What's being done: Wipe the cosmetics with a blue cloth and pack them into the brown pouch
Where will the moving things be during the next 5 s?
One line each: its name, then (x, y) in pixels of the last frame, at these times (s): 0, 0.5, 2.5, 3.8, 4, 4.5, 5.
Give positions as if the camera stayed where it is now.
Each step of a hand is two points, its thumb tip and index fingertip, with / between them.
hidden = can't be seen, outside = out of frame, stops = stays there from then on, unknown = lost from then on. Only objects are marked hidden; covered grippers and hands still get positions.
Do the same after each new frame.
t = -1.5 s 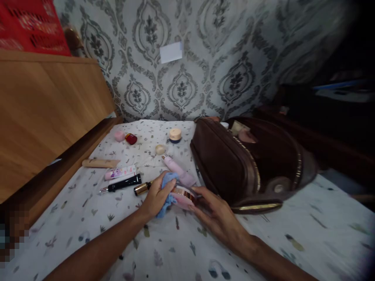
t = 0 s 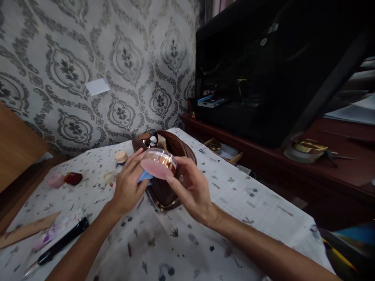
blue cloth: (145, 177) (144, 174) (157, 183) stops
round pink compact: (158, 164) (180, 153) hidden hidden hidden hidden hidden
brown leather pouch: (164, 170) (164, 170) (159, 162) stops
left hand: (146, 172)/(153, 158) (144, 174)/(160, 165) (160, 192)/(173, 184) (160, 194)/(173, 184) (160, 194)/(174, 184) (156, 193)/(172, 184) (155, 191)/(174, 183)
right hand: (166, 174)/(167, 161) (181, 155)/(186, 151) (176, 173)/(171, 171) (173, 170)/(174, 169) (174, 173)/(175, 172) (176, 173)/(170, 166) (177, 176)/(183, 175)

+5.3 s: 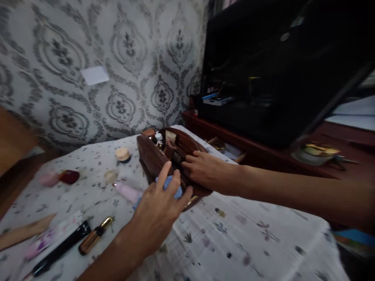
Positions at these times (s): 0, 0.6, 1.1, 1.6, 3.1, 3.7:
blue cloth: (170, 187) (146, 191) (141, 226) (140, 228) (135, 222) (106, 222)
brown leather pouch: (169, 162) (171, 168) (172, 166) (171, 167) (177, 169) (177, 169)
left hand: (171, 198)/(190, 187) (141, 197)/(158, 178) (132, 237)/(149, 221) (134, 243)/(149, 225) (131, 234)/(142, 216) (103, 213)/(109, 202)
right hand: (191, 181)/(196, 180) (191, 175)/(196, 177) (193, 173)/(195, 179) (189, 178)/(194, 182) (120, 274)/(129, 260) (117, 256)/(123, 253)

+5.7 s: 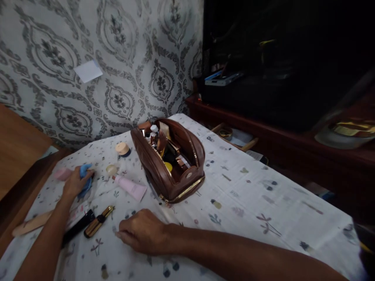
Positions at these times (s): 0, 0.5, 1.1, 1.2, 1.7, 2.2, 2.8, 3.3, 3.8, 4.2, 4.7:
blue cloth: hidden (85, 180) (125, 212) (124, 211) (121, 214) (112, 215) (120, 219) (102, 207) (110, 212) (121, 221) (125, 224)
red jar with gold lid: hidden (90, 180) (130, 221) (128, 220) (124, 225) (116, 226) (123, 229) (102, 216) (115, 224) (124, 228) (133, 221)
right hand: (117, 236)/(126, 238) (124, 217)/(125, 224) (128, 219)/(121, 207) (127, 219)/(120, 207) (127, 220)/(118, 204) (124, 231)/(118, 200) (124, 232)/(121, 194) (132, 225)/(125, 196) (127, 229)/(120, 204) (125, 236)/(126, 213) (124, 238)/(127, 213)

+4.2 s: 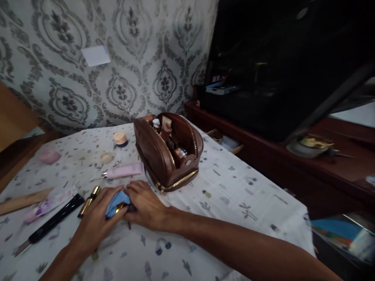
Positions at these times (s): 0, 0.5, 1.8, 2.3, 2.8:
blue cloth: (117, 203) (121, 207) (104, 208) (107, 206) (104, 206)
red jar with gold lid: (121, 208) (130, 204) (117, 213) (121, 205) (121, 201)
left hand: (124, 205)/(124, 188) (120, 210)/(126, 195) (108, 203)/(109, 195) (110, 190)/(113, 193) (110, 187)/(116, 190)
right hand: (119, 219)/(122, 198) (118, 220)/(122, 198) (113, 232)/(109, 202) (113, 225)/(115, 195) (119, 213)/(114, 192)

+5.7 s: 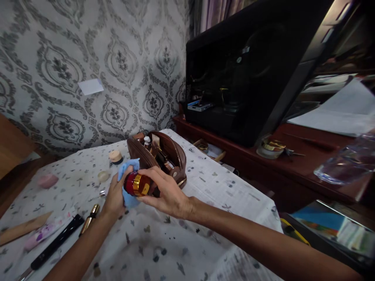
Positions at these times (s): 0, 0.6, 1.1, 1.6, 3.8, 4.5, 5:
blue cloth: (128, 180) (142, 156) (141, 165) (140, 174) stops
red jar with gold lid: (137, 184) (143, 179) hidden hidden hidden (166, 177) (166, 177)
brown leather pouch: (159, 158) (160, 160) (155, 163) (151, 165) (153, 166) stops
left hand: (133, 166)/(131, 168) (143, 156)/(145, 150) unknown

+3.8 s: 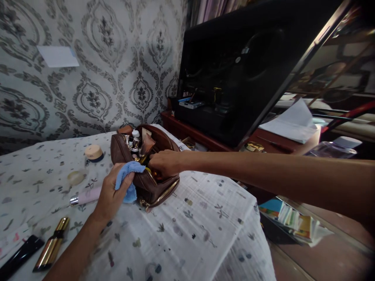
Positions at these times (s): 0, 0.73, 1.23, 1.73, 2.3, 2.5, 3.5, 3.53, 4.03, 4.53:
blue cloth: (129, 178) (129, 176) (130, 176) (129, 175) (128, 175) (128, 175) (153, 176) (154, 176) (153, 182) (153, 190)
brown leather pouch: (145, 165) (146, 164) (147, 164) (149, 161) (149, 162) (150, 162) (157, 161) (162, 157) (160, 159) (160, 156)
right hand: (160, 176)/(154, 172) (176, 167)/(169, 176) (182, 195)/(167, 185) (175, 192)/(167, 184) (168, 186)/(172, 183) (171, 186)/(172, 184) (180, 199)/(170, 201) (181, 199)/(170, 202) (178, 201)/(171, 209) (171, 178)/(161, 161)

